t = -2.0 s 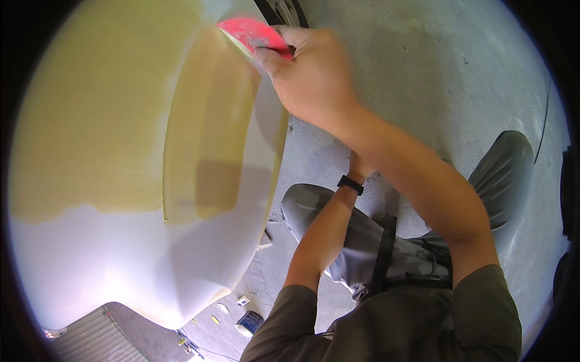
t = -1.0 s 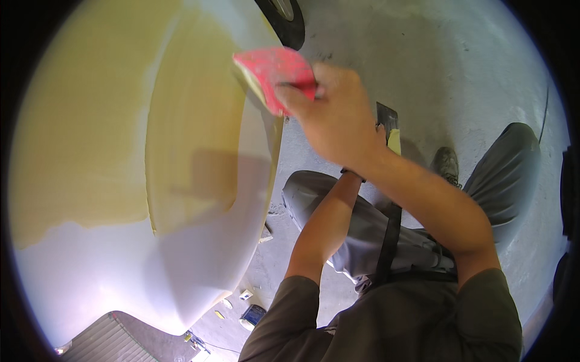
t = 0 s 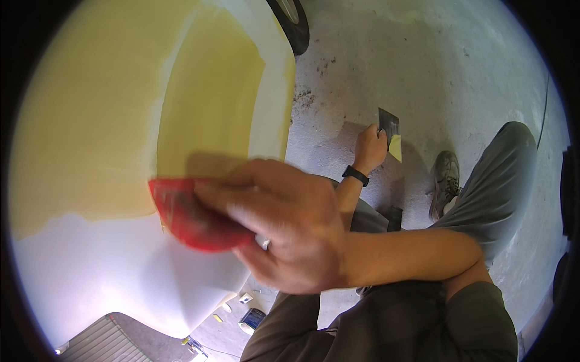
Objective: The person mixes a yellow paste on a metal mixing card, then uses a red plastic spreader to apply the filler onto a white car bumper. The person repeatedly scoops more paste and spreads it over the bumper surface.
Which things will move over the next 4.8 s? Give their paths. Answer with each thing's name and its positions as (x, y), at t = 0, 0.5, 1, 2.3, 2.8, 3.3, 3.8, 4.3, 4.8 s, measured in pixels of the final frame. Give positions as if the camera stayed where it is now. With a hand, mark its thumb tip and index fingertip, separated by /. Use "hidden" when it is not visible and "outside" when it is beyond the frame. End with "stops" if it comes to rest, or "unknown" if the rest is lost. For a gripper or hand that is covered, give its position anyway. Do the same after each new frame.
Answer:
red plastic spreader: (199, 215) (256, 13) (223, 113) (243, 126) (268, 148) (262, 72) (232, 219) (257, 53) (235, 241)
left hand: (382, 130)/(379, 134) (390, 137)/(386, 123) (381, 132)/(376, 134) (381, 130)/(377, 136) (382, 130)/(378, 135) (380, 131)/(375, 137) (382, 130)/(377, 136) (381, 133)/(375, 138) (384, 130)/(379, 134)
right hand: (225, 212)/(201, 187) (265, 34)/(264, 31) (235, 128)/(217, 111) (246, 138)/(233, 113) (273, 170)/(268, 159) (269, 92)/(264, 77) (254, 219)/(234, 200) (266, 74)/(261, 63) (262, 234)/(237, 217)

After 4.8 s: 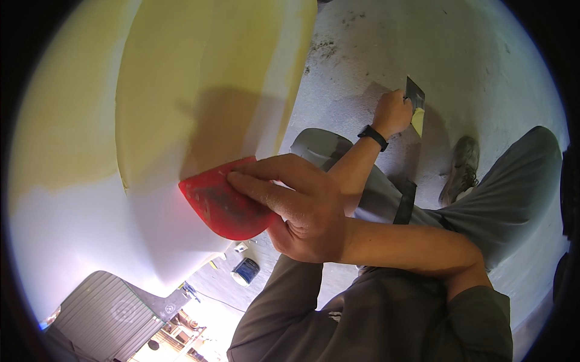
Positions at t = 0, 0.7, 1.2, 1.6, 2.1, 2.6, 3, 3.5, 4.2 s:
red plastic spreader: (227, 201) (431, 129) (399, 23) outside (193, 100) (304, 23) outside (233, 179) (302, 0)
metal mixing card: (415, 105) (402, 74) (380, 97) (401, 86) (410, 99) (411, 99) (409, 91) (412, 99) (410, 92)
left hand: (408, 99)/(403, 102) (401, 118)/(396, 99) (364, 104)/(375, 101) (386, 113)/(386, 102) (396, 98)/(406, 103) (394, 97)/(403, 100) (395, 103)/(395, 98) (398, 97)/(406, 104) (397, 103)/(398, 98)
right hand: (259, 194)/(230, 174) (447, 125)/(433, 104) (410, 38)/(397, 28) outside (244, 119)/(205, 74) (304, 43)/(301, 35) (297, 2)/outside (269, 177)/(236, 152) (313, 17)/(303, 9)

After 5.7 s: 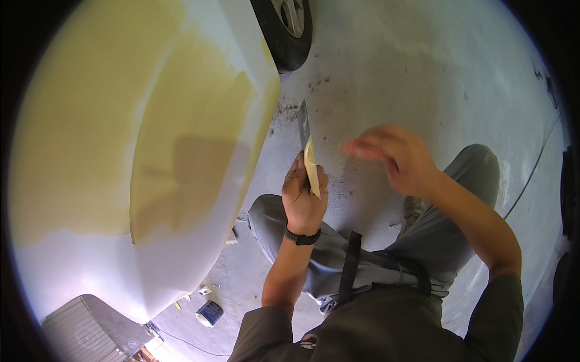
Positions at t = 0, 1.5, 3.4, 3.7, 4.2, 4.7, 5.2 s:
red plastic spreader: (362, 149) (246, 59) (189, 150) (161, 290) (362, 174) (207, 102) (163, 290)
metal mixing card: (308, 149) (341, 157) hidden (354, 144) (325, 148) (337, 144) (348, 141)
left hand: (299, 164)/(313, 148) (328, 156)/(340, 158) (338, 152)/(352, 148) (338, 151)/(350, 147) (317, 158)/(330, 144) (323, 157)/(341, 142) (333, 150)/(347, 150)
right hand: (373, 143)/(358, 130) (248, 65)/(235, 51) (197, 155)/(161, 138) (176, 283)/(149, 271) (375, 175)/(355, 165) (205, 114)/(185, 92) (182, 275)/(147, 267)

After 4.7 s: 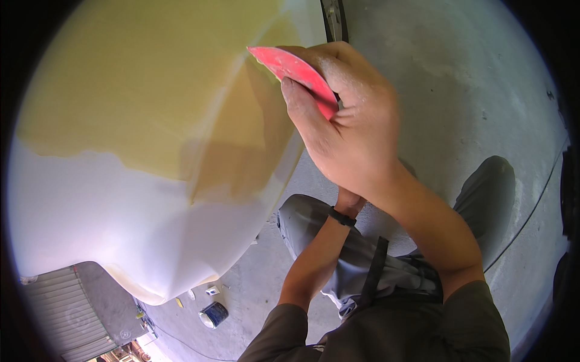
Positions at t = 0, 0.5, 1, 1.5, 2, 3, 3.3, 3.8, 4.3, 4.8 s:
red plastic spreader: (295, 76) (205, 253) (219, 278) (395, 168) (324, 32) (220, 249) (424, 135) (467, 113) (403, 150) (387, 104)
metal mixing card: (372, 150) (380, 149) (381, 148) (356, 149) (376, 168) (385, 148) (383, 146) (399, 154) (372, 141) (362, 184)
left hand: (356, 162)/(372, 151) (366, 156)/(379, 157) (366, 155)/(380, 152) (350, 160)/(360, 149) (363, 157)/(375, 150) (370, 154)/(384, 151) (372, 155)/(385, 150) (382, 155)/(387, 147) (363, 148)/(358, 143) (351, 187)/(350, 185)
right hand: (290, 86)/(279, 63) (228, 242)/(199, 220) (242, 272)/(215, 260) (402, 173)/(394, 153) (322, 37)/(320, 28) (232, 258)/(209, 232) (434, 144)/(420, 127) (470, 121)/(461, 104) (417, 152)/(406, 147) (391, 108)/(384, 104)

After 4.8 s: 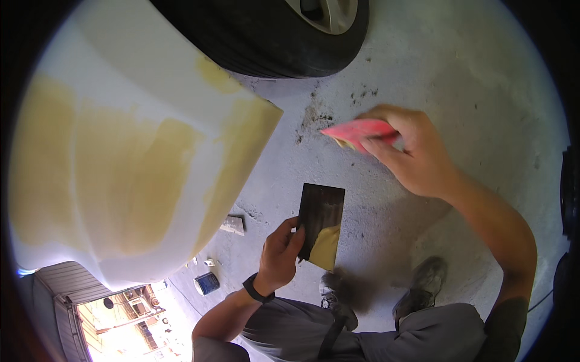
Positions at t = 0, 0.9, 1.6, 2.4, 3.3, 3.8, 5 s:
red plastic spreader: (359, 134) (176, 76) (175, 95) (339, 211) (169, 67) (215, 104) (144, 59)
metal mixing card: (321, 225) (323, 236) (324, 233) (309, 216) (314, 225) stops
left hand: (301, 229)/(307, 222) (304, 240)/(307, 231) (305, 238)/(310, 230) (288, 223)/(294, 206) (297, 230)/(300, 219) stops
right hand: (365, 141)/(353, 132) (225, 70)/(190, 59) (205, 82)/(173, 67) (359, 205)/(333, 203) (188, 71)/(146, 62) (234, 100)/(194, 97) (180, 47)/(145, 43)

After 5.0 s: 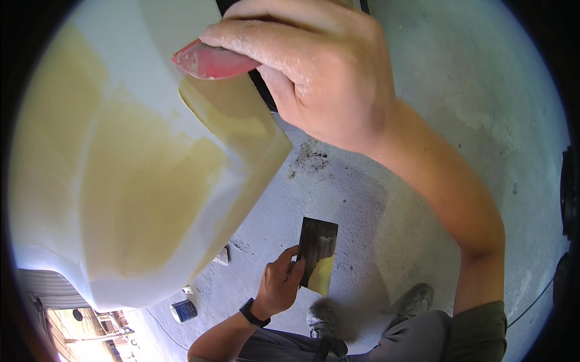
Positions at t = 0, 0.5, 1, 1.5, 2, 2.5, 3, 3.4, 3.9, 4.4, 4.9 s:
red plastic spreader: (217, 57) (259, 118) (280, 155) (214, 65) (282, 142) (277, 129) (229, 88) (221, 69) (276, 133) (287, 148) (408, 150)
metal mixing card: (317, 254) (318, 256) (318, 256) (319, 256) (319, 257) (320, 257) (321, 257) (321, 256) (321, 258) (321, 257) (345, 227)
left hand: (301, 261)/(302, 249) (301, 263)/(303, 251) (301, 263)/(303, 250) (302, 263)/(303, 250) (302, 264)/(304, 250) (303, 263)/(305, 250) (303, 264)/(305, 250) (303, 265)/(305, 250) (303, 265)/(305, 250) (302, 264)/(305, 250) (326, 234)/(337, 223)
right hand: (256, 59)/(228, 39) (265, 145)/(254, 130) (283, 171)/(269, 157) (232, 60)/(210, 33) (290, 168)/(272, 154) (289, 140)/(270, 123) (243, 76)/(216, 74) (236, 58)/(217, 39) (285, 160)/(263, 145) (294, 170)/(279, 158) (413, 147)/(404, 114)

